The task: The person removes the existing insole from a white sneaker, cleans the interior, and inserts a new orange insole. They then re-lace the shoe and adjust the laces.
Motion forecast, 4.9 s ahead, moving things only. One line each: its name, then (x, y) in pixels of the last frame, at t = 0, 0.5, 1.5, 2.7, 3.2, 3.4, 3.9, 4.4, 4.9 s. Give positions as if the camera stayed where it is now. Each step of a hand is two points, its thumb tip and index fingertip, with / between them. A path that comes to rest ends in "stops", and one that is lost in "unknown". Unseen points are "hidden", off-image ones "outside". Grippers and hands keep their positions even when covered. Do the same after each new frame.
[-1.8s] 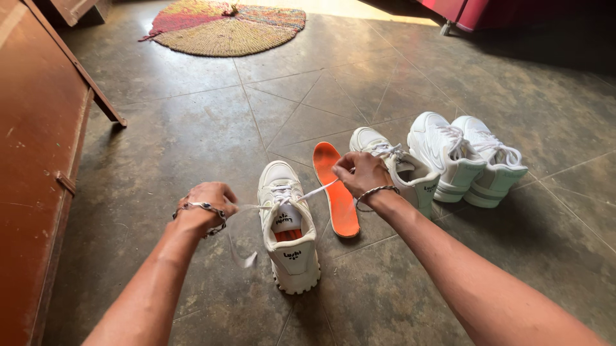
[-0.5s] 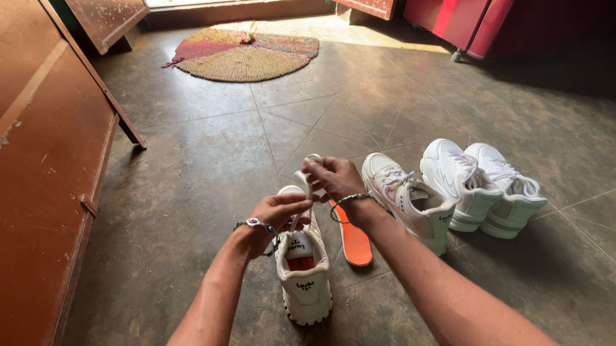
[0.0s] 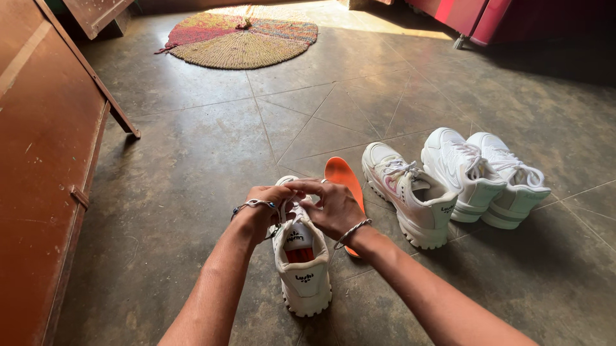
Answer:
white shoelace: (295, 206) (295, 217) (291, 212) (294, 220) (291, 219) (294, 219) (293, 216) (296, 207) (301, 203)
left hand: (293, 193)/(298, 196) (298, 204)/(299, 195) (244, 216)/(238, 207) (261, 223)/(262, 224) (261, 228)/(263, 226) (256, 239)/(257, 237) (243, 219)/(242, 226) (287, 181)/(296, 183) (302, 196)/(307, 199)
right hand: (299, 198)/(293, 182) (298, 209)/(297, 207) (339, 191)/(336, 188) (312, 219)/(316, 217) (315, 222)/(315, 217) (318, 220)/(318, 216) (328, 221)/(324, 218) (318, 185)/(312, 183) (302, 183)/(308, 180)

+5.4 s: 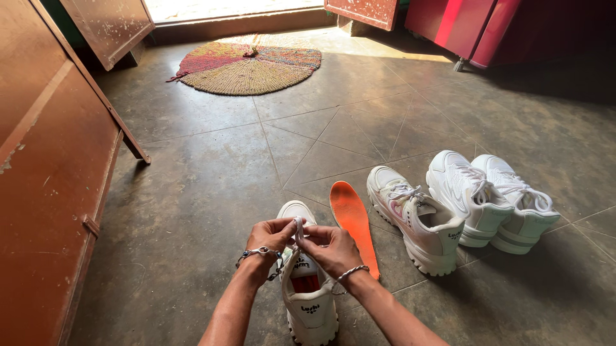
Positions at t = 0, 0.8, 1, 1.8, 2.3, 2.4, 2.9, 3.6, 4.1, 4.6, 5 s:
white shoelace: (299, 232) (300, 241) (296, 241) (300, 236) (299, 239) (297, 239) (294, 243) (294, 246) (295, 250) (294, 247) (296, 244)
left hand: (298, 221)/(303, 223) (299, 238)/(304, 239) (295, 239)/(301, 240) (300, 238)/(302, 227) (295, 240)/(294, 231) (295, 239)/(293, 233) (292, 231)/(297, 239) (274, 239)/(271, 228) (275, 240)/(269, 234) (275, 239)/(265, 234) (272, 228)/(262, 227)
right hand: (300, 241)/(298, 230) (302, 245)/(299, 241) (301, 247)/(302, 242) (303, 242)/(303, 240) (294, 248)/(296, 248) (295, 248)/(297, 244) (294, 250)/(297, 239) (313, 239)/(318, 242) (314, 251)/(319, 254) (306, 239)/(313, 247) (311, 237)/(316, 244)

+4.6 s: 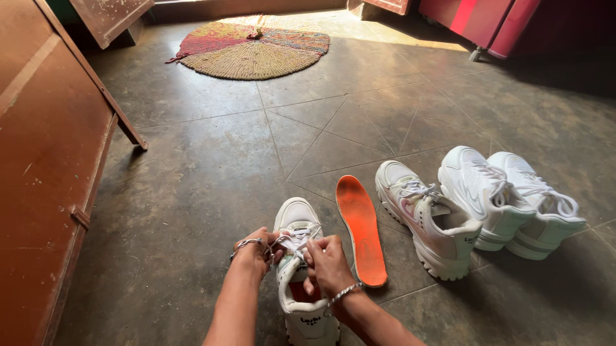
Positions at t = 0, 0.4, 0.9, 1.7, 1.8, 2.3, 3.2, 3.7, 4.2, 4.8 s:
left hand: (277, 235)/(266, 229) (274, 224)/(263, 222) (284, 229)/(279, 234) (276, 235)/(264, 231) (282, 245)/(274, 221) (296, 230)/(275, 247) (289, 221)/(290, 224) (284, 235)/(263, 229) (289, 266)/(280, 245) (286, 280)/(272, 254)
right hand: (310, 239)/(317, 247) (315, 237)/(320, 243) (310, 236)/(307, 252) (305, 267)/(309, 252) (306, 261)/(308, 252) (304, 256)/(314, 254) (302, 254)/(309, 267) (319, 273)/(331, 249) (328, 272)/(317, 251) (332, 268)/(315, 249)

